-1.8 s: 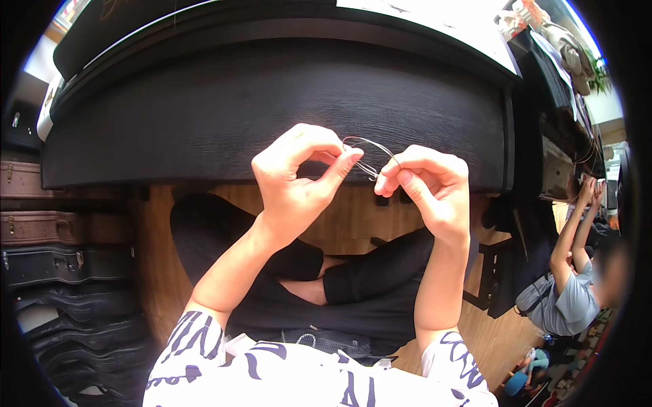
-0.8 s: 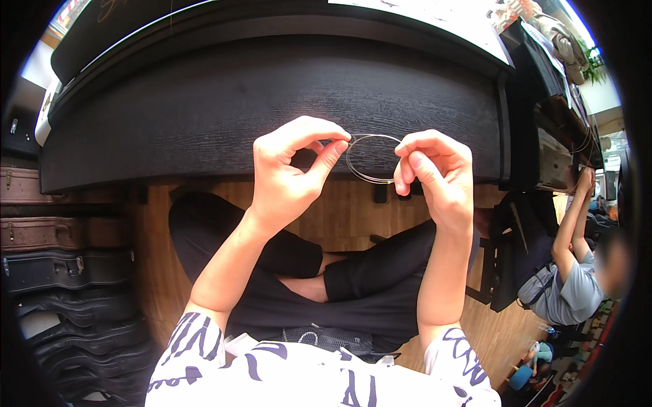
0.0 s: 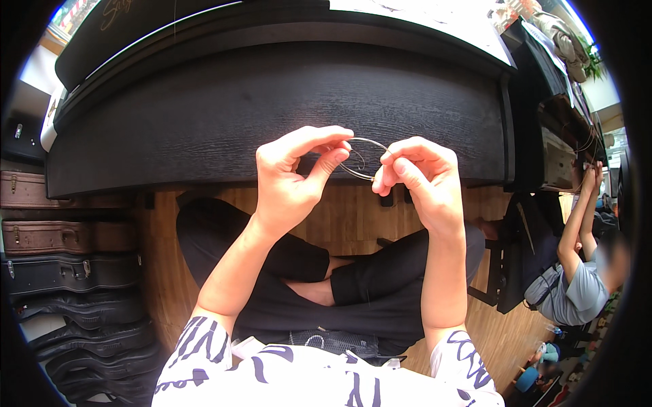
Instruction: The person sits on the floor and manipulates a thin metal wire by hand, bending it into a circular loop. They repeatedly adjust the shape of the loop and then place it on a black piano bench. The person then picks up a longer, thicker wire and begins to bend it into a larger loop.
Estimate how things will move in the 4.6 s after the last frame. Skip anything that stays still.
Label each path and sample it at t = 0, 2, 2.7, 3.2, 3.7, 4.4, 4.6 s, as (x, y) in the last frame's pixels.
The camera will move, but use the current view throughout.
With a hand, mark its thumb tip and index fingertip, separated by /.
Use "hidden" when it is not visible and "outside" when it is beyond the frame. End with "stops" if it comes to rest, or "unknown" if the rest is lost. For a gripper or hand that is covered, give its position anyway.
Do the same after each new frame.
thin metal wire string: (365, 159) (366, 160) (367, 174) (357, 174) (362, 185) (367, 172) (368, 190)
left hand: (344, 152)/(347, 133) (347, 183)/(349, 167) (342, 181)/(343, 171) (331, 179)/(331, 169) (345, 199)/(346, 193) (348, 174)/(346, 174) (351, 184)/(351, 182)
right hand: (394, 163)/(386, 160) (402, 154)/(395, 150) (394, 164)/(387, 165) (385, 160)/(375, 164) (390, 154)/(381, 157) (395, 166)/(383, 154) (387, 177)/(371, 162)

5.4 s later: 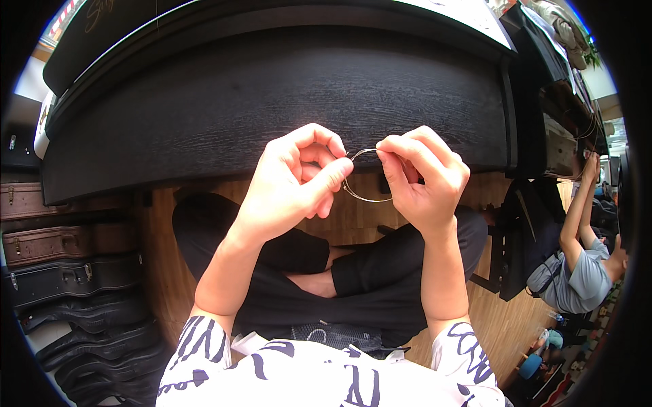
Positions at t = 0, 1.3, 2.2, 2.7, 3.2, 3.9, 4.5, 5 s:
thin metal wire string: (370, 175) (373, 185) (395, 225) (404, 182) (413, 121) outside hidden hidden
long metal wire string: (157, 16) (157, 16) (157, 16) (157, 16) (157, 16) (149, 15) (143, 14) (200, 3)
left hand: (348, 161)/(345, 161) (349, 187)/(361, 193) (369, 219)/(376, 211) (375, 211)/(381, 205) (387, 138)/(385, 138) outside (135, 10)/(134, 18) (151, 49)/(165, 46)
right hand: (383, 146)/(386, 145) (380, 165)/(379, 157) (386, 192)/(379, 193) (400, 149)/(393, 141) (442, 121)/(435, 89) (438, 112)/(429, 108) (446, 113)/(437, 112) (415, 124)/(403, 127)

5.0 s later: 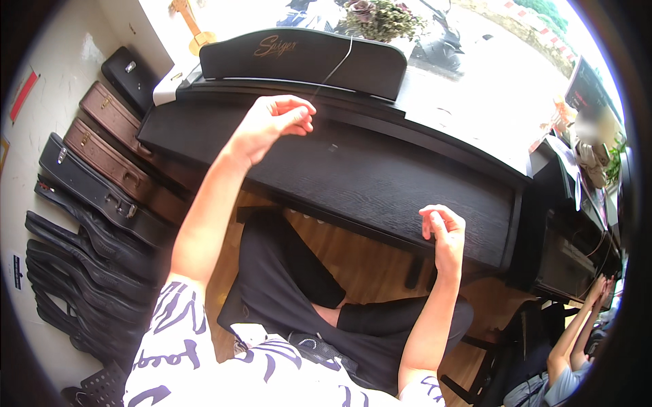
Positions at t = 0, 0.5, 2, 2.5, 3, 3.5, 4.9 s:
long metal wire string: (328, 77) (308, 185) (278, 210) (323, 254) (340, 245) (349, 240) (354, 273)
left hand: (307, 111)/(314, 113) (345, 227)/(351, 219) (375, 244)/(377, 241) (355, 230)/(360, 230) (365, 240)/(368, 234) (378, 249)/(383, 247) (384, 252)/(386, 251)
right hand: (430, 214)/(421, 214) (360, 249)/(354, 260) (395, 257)/(394, 272) (384, 281)/(384, 295) (382, 276)/(372, 287) (396, 227)/(385, 235) (408, 218)/(387, 222)

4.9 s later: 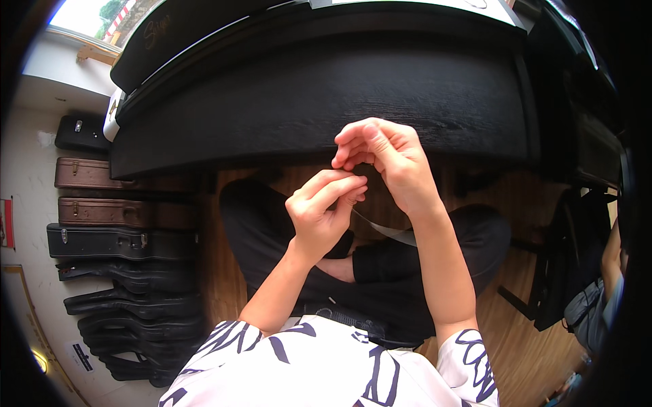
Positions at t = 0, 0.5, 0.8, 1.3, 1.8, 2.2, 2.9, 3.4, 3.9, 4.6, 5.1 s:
long metal wire string: (359, 209) (333, 175) (366, 176) (389, 146) (389, 166) (373, 159) (381, 157) (373, 149) (377, 148) (381, 162) (387, 145)
left hand: (360, 181)/(361, 179) (318, 157)/(323, 157) (348, 162)/(357, 171) (377, 142)/(373, 140) (380, 164)/(386, 160) (362, 152)/(369, 144) (359, 151)/(364, 140) (352, 145)/(355, 135) (359, 151)/(359, 148) (370, 163)/(374, 160) (377, 154)/(378, 132)
right hand: (366, 125)/(341, 141) (346, 194)/(369, 213) (360, 183)/(402, 203) (409, 144)/(436, 176) (404, 154)/(437, 180) (384, 148)/(422, 173) (405, 139)/(437, 168) (390, 148)/(419, 174) (396, 156)/(420, 178) (403, 167)/(432, 184) (417, 144)/(440, 171)

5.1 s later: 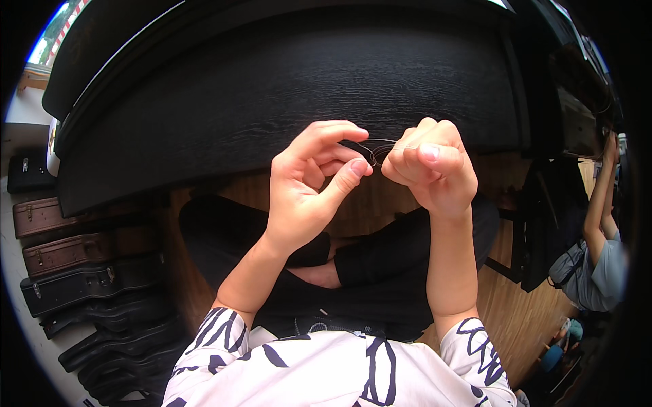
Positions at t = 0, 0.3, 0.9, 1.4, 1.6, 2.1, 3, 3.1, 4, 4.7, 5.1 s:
long metal wire string: (379, 153) (382, 153) (382, 157) (398, 146) (400, 132) (378, 126) (366, 160) (367, 161) (373, 154) (376, 153) (379, 152)
left hand: (365, 163)/(363, 135) (359, 157)/(363, 131) (375, 179)/(374, 148) (387, 204)/(394, 146) (368, 181)/(380, 162) (294, 139)/(314, 122) (342, 160)/(345, 151) (346, 161)/(349, 151) (369, 181)/(367, 166) (351, 158)/(361, 148) (365, 165)/(374, 164)
right hand: (425, 154)/(444, 178) (430, 154)/(449, 180) (402, 162)/(425, 185) (445, 132)/(459, 164) (442, 116)/(454, 151) (412, 121)/(412, 150) (411, 136)/(412, 175) (408, 137)/(409, 176) (403, 136)/(413, 165) (408, 131)/(425, 162) (400, 127)/(417, 158)

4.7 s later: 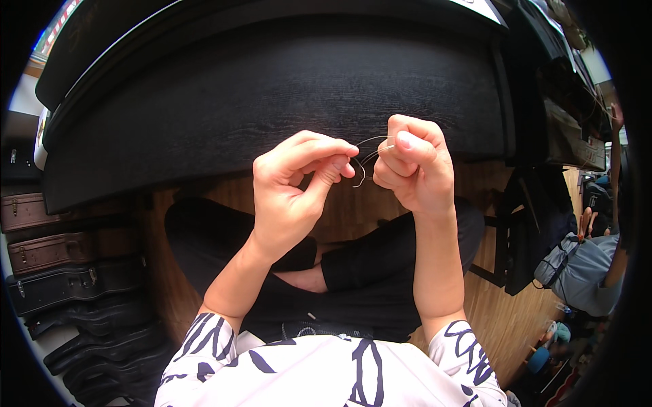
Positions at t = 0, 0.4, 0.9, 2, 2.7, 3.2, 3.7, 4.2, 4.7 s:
long metal wire string: (370, 156) (372, 155) (373, 147) (359, 156) (367, 160) (369, 138) (344, 150) (343, 174) (350, 163)
left hand: (346, 160)/(356, 151) (358, 167)/(367, 166) (360, 175)/(362, 153) (345, 168)/(344, 158) (347, 174)/(341, 170) (336, 158)/(355, 148) (297, 132)/(328, 158) (334, 161)/(340, 178) (321, 144)/(337, 154)
right hand: (402, 135)/(416, 165) (394, 131)/(408, 161) (403, 128)/(412, 158) (391, 123)/(403, 155) (393, 127)/(401, 159) (405, 121)/(406, 148) (375, 137)/(363, 146) (354, 162)/(348, 158) (362, 150)/(357, 148)

